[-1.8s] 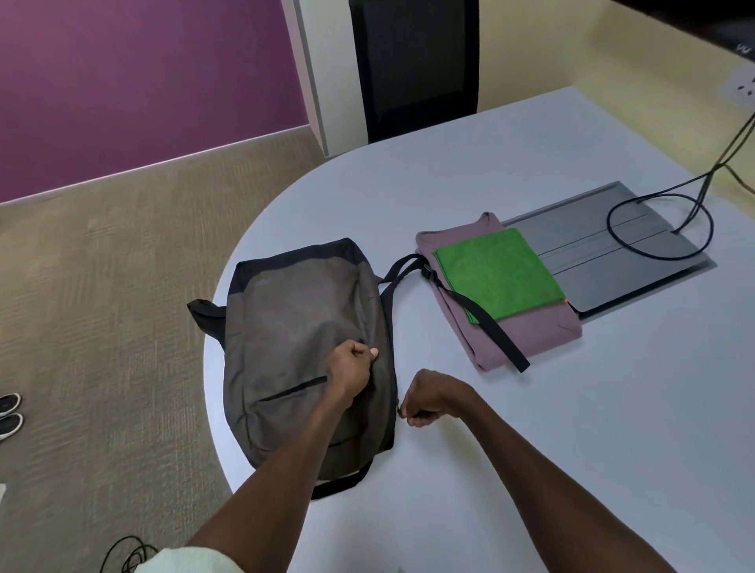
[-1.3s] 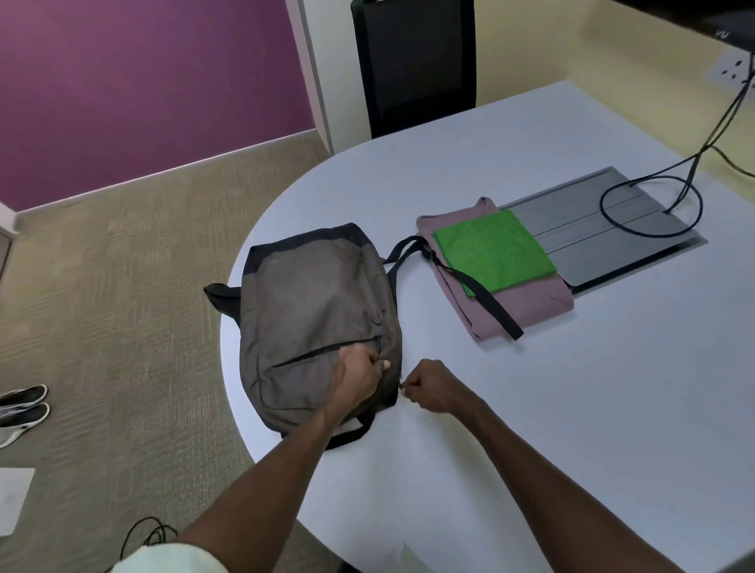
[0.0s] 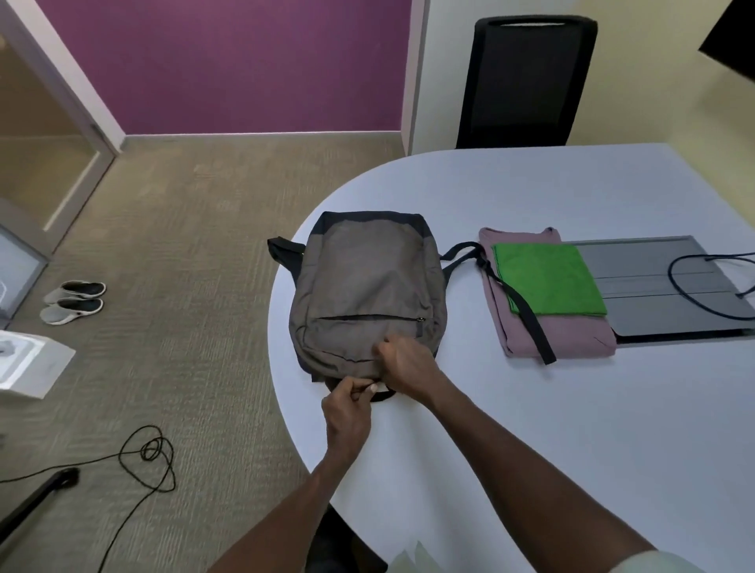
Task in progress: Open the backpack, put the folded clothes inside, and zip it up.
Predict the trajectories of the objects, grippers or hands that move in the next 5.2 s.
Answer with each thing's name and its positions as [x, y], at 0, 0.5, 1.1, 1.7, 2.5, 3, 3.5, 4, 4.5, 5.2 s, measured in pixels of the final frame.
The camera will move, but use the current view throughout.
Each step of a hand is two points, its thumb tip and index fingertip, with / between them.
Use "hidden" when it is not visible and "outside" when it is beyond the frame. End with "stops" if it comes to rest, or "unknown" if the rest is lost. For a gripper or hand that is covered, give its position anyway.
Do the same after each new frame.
folded pink and green clothes: [546, 292] [546, 292] [546, 292] [546, 292] [546, 292] [546, 292] [546, 292] [546, 292] [540, 291] [544, 343]
left hand: [371, 389]/[371, 389] [298, 372]/[299, 372] [297, 364]/[297, 365] [290, 303]/[288, 304] [300, 274]/[299, 275] [343, 258]/[342, 257] [472, 303]/[470, 304] [515, 294]/[515, 291] [490, 301]/[479, 297] [508, 358]/[505, 364]
right hand: [388, 368]/[391, 367] [418, 371]/[422, 369] [337, 384]/[330, 376] [338, 322]/[349, 325] [336, 334]/[336, 334] [371, 341]/[368, 346] [538, 346]/[534, 348] [576, 331]/[572, 329] [576, 311]/[597, 301] [578, 370]/[580, 366]

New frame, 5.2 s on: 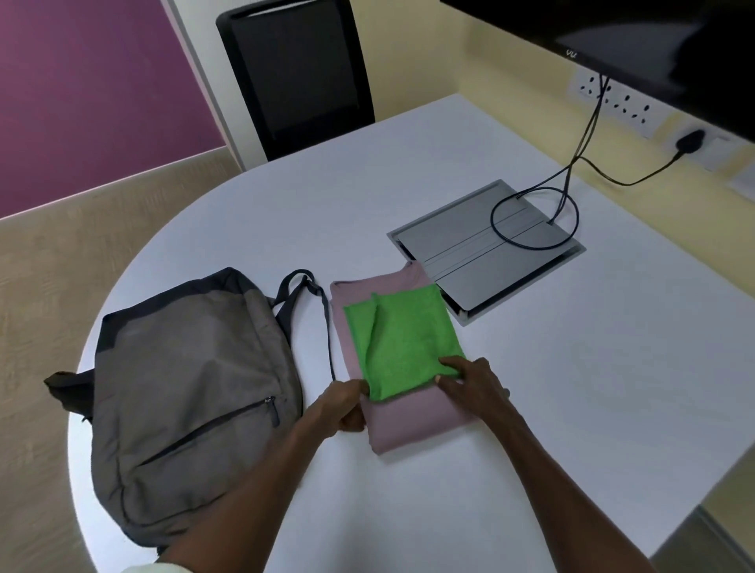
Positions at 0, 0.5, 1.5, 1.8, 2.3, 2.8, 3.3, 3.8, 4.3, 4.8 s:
gray-brown backpack with black straps: [192, 402] [192, 402] [192, 402] [192, 402] [192, 402] [192, 402] [192, 402] [192, 407] [177, 415] [162, 389]
folded pink and green clothes: [401, 354] [414, 406] [427, 431] [429, 428] [440, 435] [439, 436] [433, 434] [390, 474] [328, 488] [251, 475]
left hand: [367, 395]/[365, 404] [387, 412]/[360, 421] [397, 435]/[391, 409] [409, 434]/[404, 404] [403, 402]/[395, 396] [422, 387]/[425, 418] [356, 465]/[343, 450] [231, 512]/[218, 523] [136, 390]/[123, 427] [89, 299]/[91, 323]
right hand: [433, 377]/[438, 366] [453, 399]/[469, 397] [448, 420]/[461, 379] [461, 412]/[437, 413] [403, 439]/[443, 434] [403, 457]/[437, 438] [403, 451]/[426, 443] [348, 481]/[378, 482] [269, 498]/[317, 493] [184, 498]/[235, 467]

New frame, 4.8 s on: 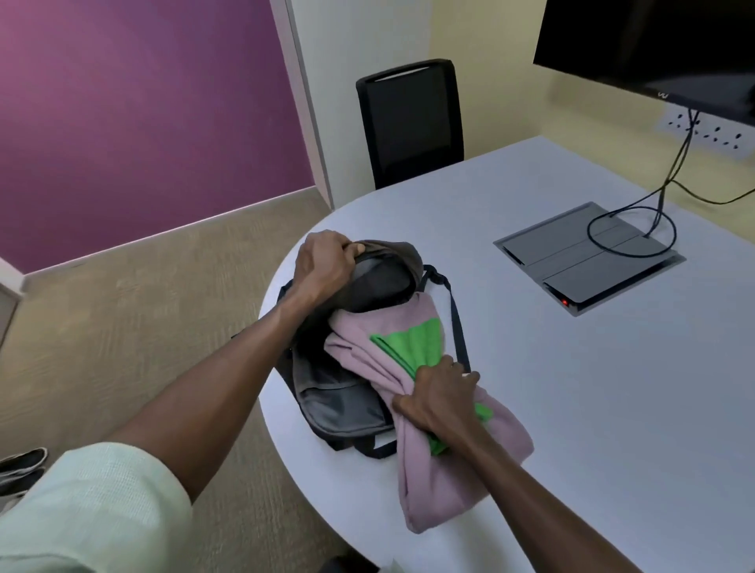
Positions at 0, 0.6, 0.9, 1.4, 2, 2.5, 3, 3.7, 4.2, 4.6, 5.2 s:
gray-brown backpack with black straps: [348, 334] [348, 317] [355, 322] [347, 325] [346, 327] [350, 328] [347, 334] [352, 346] [355, 351] [356, 357] [356, 361]
folded pink and green clothes: [427, 399] [389, 373] [381, 372] [362, 358] [356, 357] [365, 362] [367, 366] [357, 406] [354, 427] hidden hidden
left hand: [357, 241]/[348, 261] [349, 214]/[337, 231] [336, 218]/[328, 235] [343, 215]/[344, 224] [341, 221]/[339, 234] [345, 227]/[346, 238] [348, 252]/[345, 266] [368, 354]/[359, 366] [277, 406]/[289, 404] [297, 429]/[302, 427] [305, 448]/[307, 451]
right hand: [398, 395]/[424, 384] [356, 361]/[383, 365] [357, 359]/[378, 358] [327, 328]/[355, 326] [383, 327]/[381, 329] [327, 335]/[339, 329] [305, 357]/[314, 344] [368, 375]/[384, 364] [433, 369]/[425, 371] [433, 398]/[429, 402] [440, 419]/[437, 425]

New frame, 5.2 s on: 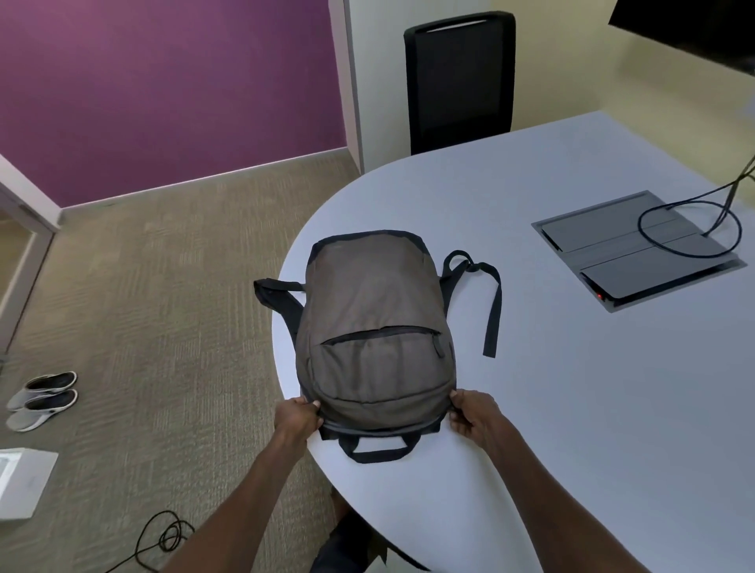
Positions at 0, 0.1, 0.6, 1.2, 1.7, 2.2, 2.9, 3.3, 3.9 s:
gray-brown backpack with black straps: [375, 330] [375, 330] [360, 321] [358, 321] [359, 315] [355, 323] [363, 341] [367, 340] [369, 335]
left hand: [315, 407]/[317, 411] [316, 405]/[319, 403] [275, 350]/[279, 341] [299, 331]/[306, 307] [294, 324]/[293, 337] [275, 383]/[280, 391] [296, 428]/[304, 423] [303, 427]/[305, 419] [316, 399]/[313, 411]
right hand: [454, 398]/[449, 403] [454, 398]/[449, 399] [363, 305]/[386, 274] [319, 398]/[319, 330] [323, 394]/[325, 327] [314, 395]/[321, 332] [327, 396]/[335, 371] [309, 416]/[313, 435] [309, 426]/[300, 444]

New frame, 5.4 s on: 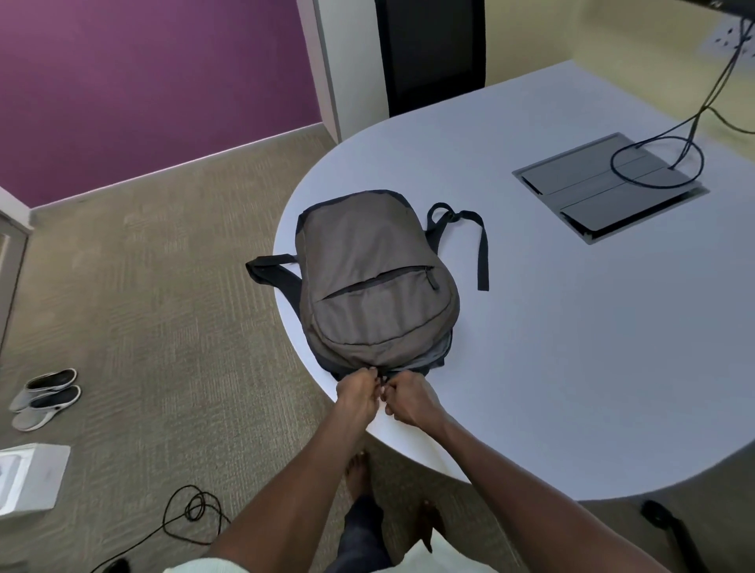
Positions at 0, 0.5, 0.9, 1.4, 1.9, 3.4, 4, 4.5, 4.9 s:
gray-brown backpack with black straps: [374, 280] [369, 283] [367, 286] [366, 286] [363, 289] [364, 296] [365, 303] [367, 297] [367, 297]
left hand: [377, 374]/[380, 376] [359, 375]/[364, 369] unknown
right hand: [390, 389]/[390, 406] [474, 366]/[469, 374] [459, 365]/[458, 378] [450, 355]/[449, 370] [465, 331]/[466, 329] [437, 317]/[438, 324] [439, 323]/[439, 336] [389, 242]/[398, 216] [384, 267]/[396, 239]

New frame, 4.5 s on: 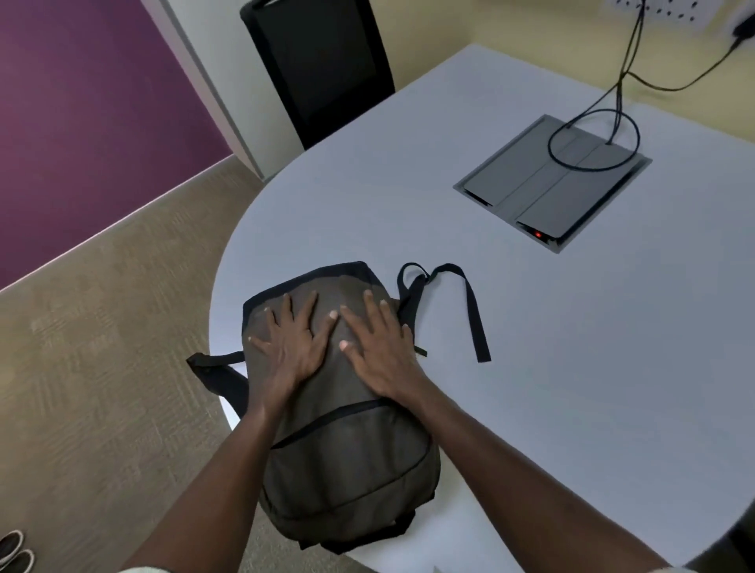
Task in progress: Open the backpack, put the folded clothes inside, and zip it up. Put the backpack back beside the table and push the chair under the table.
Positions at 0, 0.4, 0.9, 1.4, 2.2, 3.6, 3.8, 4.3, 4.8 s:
gray-brown backpack with black straps: [340, 402] [340, 402] [334, 401] [335, 399] [333, 397] [707, 389] outside outside outside
left hand: [333, 313]/[314, 294] [338, 327]/[321, 302] [236, 363]/[218, 387] [253, 402]/[258, 407] [271, 366]/[268, 368] [689, 315]/[602, 291] outside/[661, 266] outside outside
right hand: [345, 342]/[346, 304] [348, 366]/[352, 328] [388, 326]/[424, 317] [379, 328]/[402, 350] [351, 369]/[385, 323] outside outside outside outside

